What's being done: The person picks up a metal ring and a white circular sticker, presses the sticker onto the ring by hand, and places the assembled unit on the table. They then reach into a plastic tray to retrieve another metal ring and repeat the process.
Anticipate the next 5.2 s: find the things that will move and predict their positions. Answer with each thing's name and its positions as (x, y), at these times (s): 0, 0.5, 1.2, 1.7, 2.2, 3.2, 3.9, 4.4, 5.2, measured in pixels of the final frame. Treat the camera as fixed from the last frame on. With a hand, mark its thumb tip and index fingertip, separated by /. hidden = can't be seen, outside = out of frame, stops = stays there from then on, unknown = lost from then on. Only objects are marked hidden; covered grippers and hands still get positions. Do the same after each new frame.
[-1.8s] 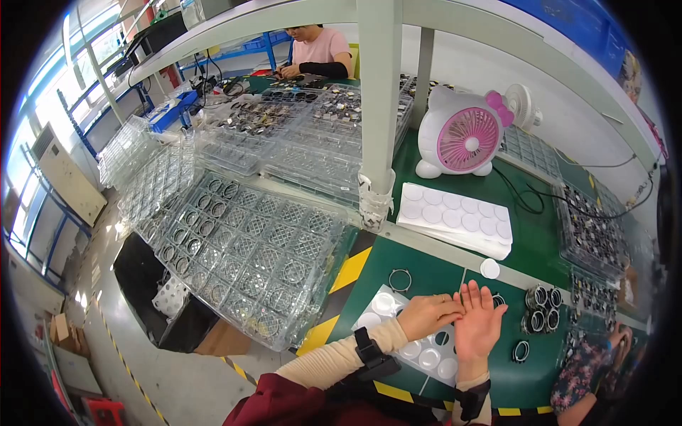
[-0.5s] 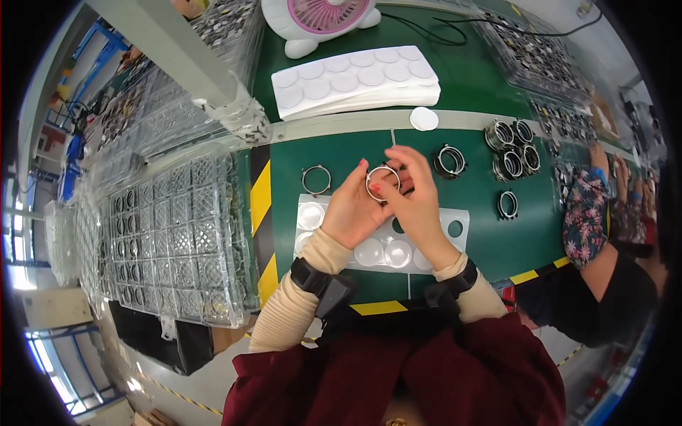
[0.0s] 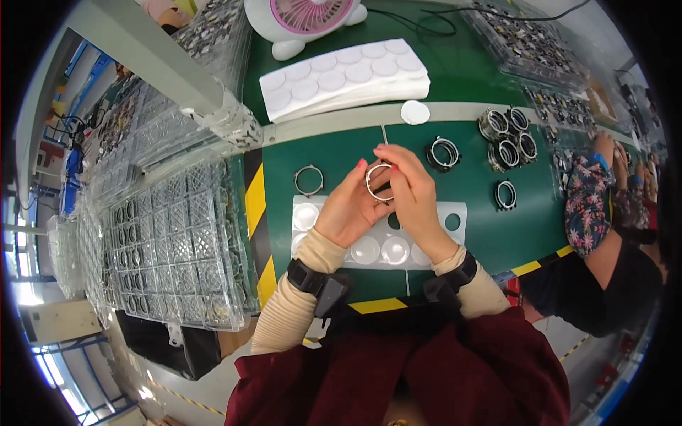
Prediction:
silver metal watch ring: (382, 182) (403, 178) (445, 149) stops
metal watch ring with lugs: (309, 180) (309, 180) (309, 180) (309, 180) (327, 178) (363, 174) (367, 174) (370, 179) (368, 180)
translucent sticker backing sheet: (378, 234) (378, 234) (391, 229) (400, 243) stops
white circular sticker: (306, 215) (306, 215) (306, 215) (346, 242) (348, 234) (367, 170) (367, 173) (371, 179) (367, 181)
left hand: (358, 161)/(387, 163) (367, 162)/(401, 167) (288, 161)/(287, 155) (327, 214)/(334, 225) (323, 166)/(325, 151) (341, 153)/(364, 156) (344, 156)/(369, 163) (352, 156)/(373, 164) (345, 160)/(368, 167)
right hand: (382, 172)/(383, 153) (400, 194)/(407, 158) (383, 219)/(392, 204) (345, 251)/(347, 231) (345, 240)/(346, 233) (372, 168)/(371, 163) (369, 171)/(380, 159) (367, 166)/(371, 157) (357, 177)/(355, 169)

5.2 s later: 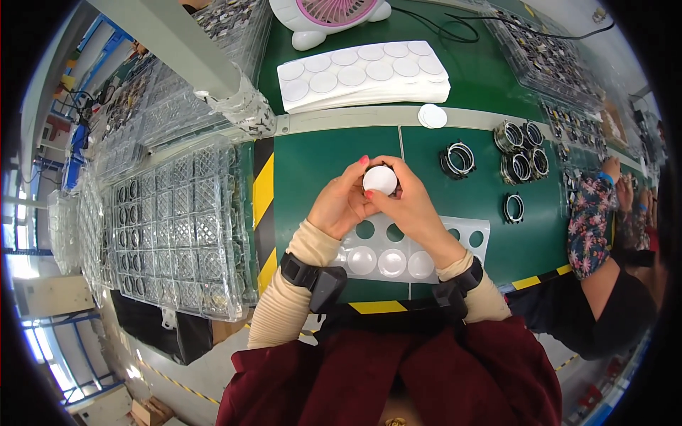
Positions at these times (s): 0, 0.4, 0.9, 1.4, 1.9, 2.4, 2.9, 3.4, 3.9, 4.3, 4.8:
metal watch ring with lugs: (382, 181) (385, 185) (375, 175) (362, 161) (381, 170) (462, 155) (457, 153) (492, 179) (528, 205) stops
translucent sticker backing sheet: (403, 248) (403, 248) (403, 248) (403, 248) (403, 248) (403, 248) (403, 248) (403, 248) (403, 248) (403, 248) (379, 232)
white circular sticker: (379, 181) (383, 185) (376, 175) (419, 105) (434, 116) stops
stack of silver watch rings: (457, 161) (457, 161) (457, 161) (457, 161) (457, 161) (458, 158) (454, 158) (489, 183) (525, 207) stops
white circular sticker: (471, 264) (471, 264) (471, 264) (471, 264) (471, 264) (471, 264) (471, 264) (471, 264) (471, 264) (471, 264) (446, 257)
left hand: (359, 158)/(382, 167) (363, 162)/(384, 170) (355, 154)/(374, 161) (346, 155)/(352, 165) (363, 166)/(379, 169) (373, 164)/(394, 164) (373, 166)/(392, 165) (370, 166)/(387, 165) (369, 165)/(387, 163) (370, 167)/(387, 168) (378, 233)/(363, 213)
right hand: (370, 177)/(369, 168) (373, 180)/(374, 168) (383, 179)/(384, 151) (428, 109)/(433, 102) (402, 172)/(407, 144) (459, 173)/(472, 147) (446, 175)/(472, 136) (478, 197)/(511, 163) (513, 218)/(545, 191) (472, 247)/(500, 219) (445, 266)/(441, 235)

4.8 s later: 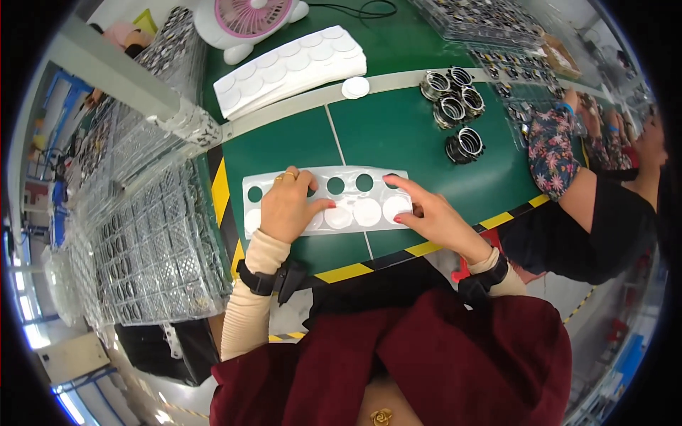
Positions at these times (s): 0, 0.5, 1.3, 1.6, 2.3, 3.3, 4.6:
translucent sticker backing sheet: (325, 200) (327, 198) (341, 205) stops
white circular sticker: (396, 209) (412, 196) (410, 211) (414, 219) (411, 220) (406, 223) (407, 230)
bunch of dark metal rings: hidden hidden hidden hidden (119, 254) (138, 309) (249, 137)
left hand: (330, 204)/(311, 189) (330, 197)/(310, 184) (121, 242)/(124, 245) (129, 234)/(129, 239) (130, 246)/(126, 255) (150, 303)/(144, 309) (252, 163)/(254, 143)
right hand: (401, 220)/(390, 191) (415, 203)/(413, 195) (413, 213)/(409, 203) (419, 223)/(416, 209) (415, 224)/(417, 211) (410, 222)/(410, 210) (411, 235)/(411, 228)

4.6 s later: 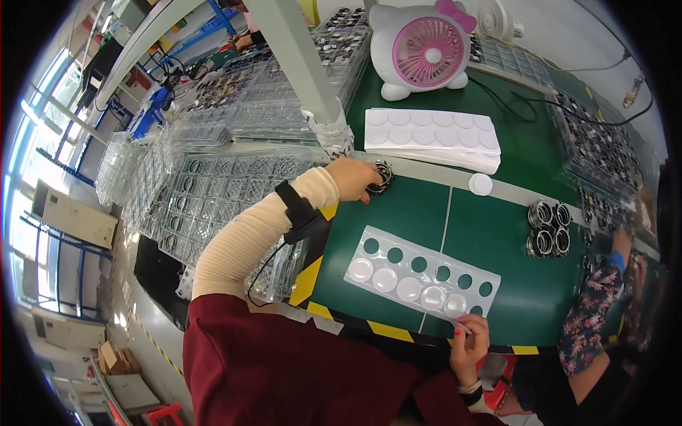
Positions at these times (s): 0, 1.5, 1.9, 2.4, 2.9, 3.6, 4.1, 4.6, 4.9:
white circular sticker: (459, 325) (483, 319) (483, 320) (483, 318) (484, 320) (473, 323) (469, 311) (466, 308) (466, 303)
bunch of dark metal rings: hidden (182, 185) (174, 204) (164, 229) (164, 235) (415, 192) (420, 185) (401, 209) (395, 216)
left hand: (367, 199)/(377, 182) (188, 187)/(186, 193) (182, 205)/(180, 213) (174, 227)/(171, 236) (163, 224)/(168, 229) (403, 207)/(410, 192) (411, 169)/(423, 161) (420, 186)/(426, 187) (409, 182)/(403, 183)
right hand: (458, 330)/(463, 324) (482, 322)/(487, 315) (481, 323)/(486, 314) (481, 322)/(488, 314) (484, 324)/(488, 318) (471, 324)/(476, 322) (468, 313)/(473, 309) (466, 309)/(470, 308) (466, 302)/(472, 301)

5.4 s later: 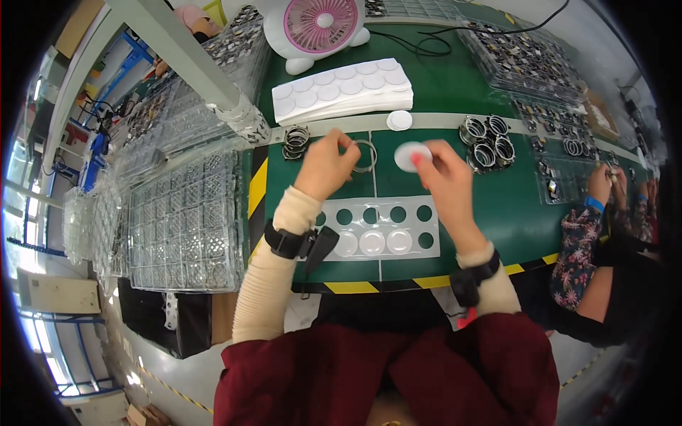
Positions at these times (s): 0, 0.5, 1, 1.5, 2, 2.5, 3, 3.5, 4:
white circular sticker: (412, 157) (392, 159) (378, 172) (377, 173) (379, 174) (376, 174) (372, 172) (371, 171) hidden
metal watch ring: (361, 155) (379, 171) (380, 177) (380, 178) (382, 177) (379, 178) (374, 176) (373, 174) (364, 165)
left hand: (354, 149)/(351, 149) (363, 157)/(385, 158) (363, 160)/(383, 167) (363, 161)/(382, 167) (364, 159)/(382, 165) (364, 160)/(386, 165) (360, 159)/(381, 164) (359, 159)/(377, 163) (346, 158)/(359, 162)
right hand: (414, 162)/(415, 160) (397, 158)/(396, 164) (382, 172)/(392, 160) (378, 175)/(386, 165) (368, 174)/(374, 168) (380, 178)/(379, 169) (377, 180)/(378, 167) (377, 183)/(375, 162) (380, 171)/(380, 162)

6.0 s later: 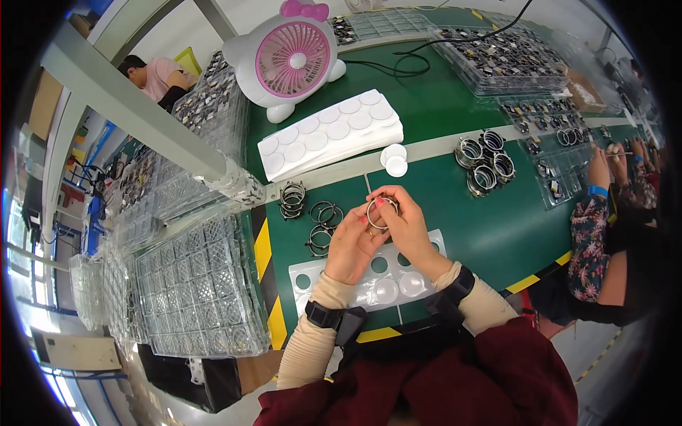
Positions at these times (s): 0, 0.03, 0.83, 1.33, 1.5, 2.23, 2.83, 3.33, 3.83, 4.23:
metal watch ring: (383, 212) (383, 212) (380, 219) (362, 204) (363, 205) (372, 221) (364, 220) (389, 218) stops
left hand: (362, 214)/(376, 202) (362, 215)/(376, 202) (361, 212)/(383, 207) (346, 208)/(363, 191) (350, 211)/(367, 193) (352, 217)/(376, 212) (348, 216)/(368, 209) (364, 215)/(385, 212) (367, 216)/(388, 211) (366, 220)/(385, 214)
right hand: (382, 202)/(375, 195) (382, 202)/(375, 195) (379, 209)/(368, 199) (384, 202)/(374, 185) (382, 203)/(376, 183) (369, 211)/(364, 202) (362, 214)/(358, 205) (379, 210)/(374, 201) unknown

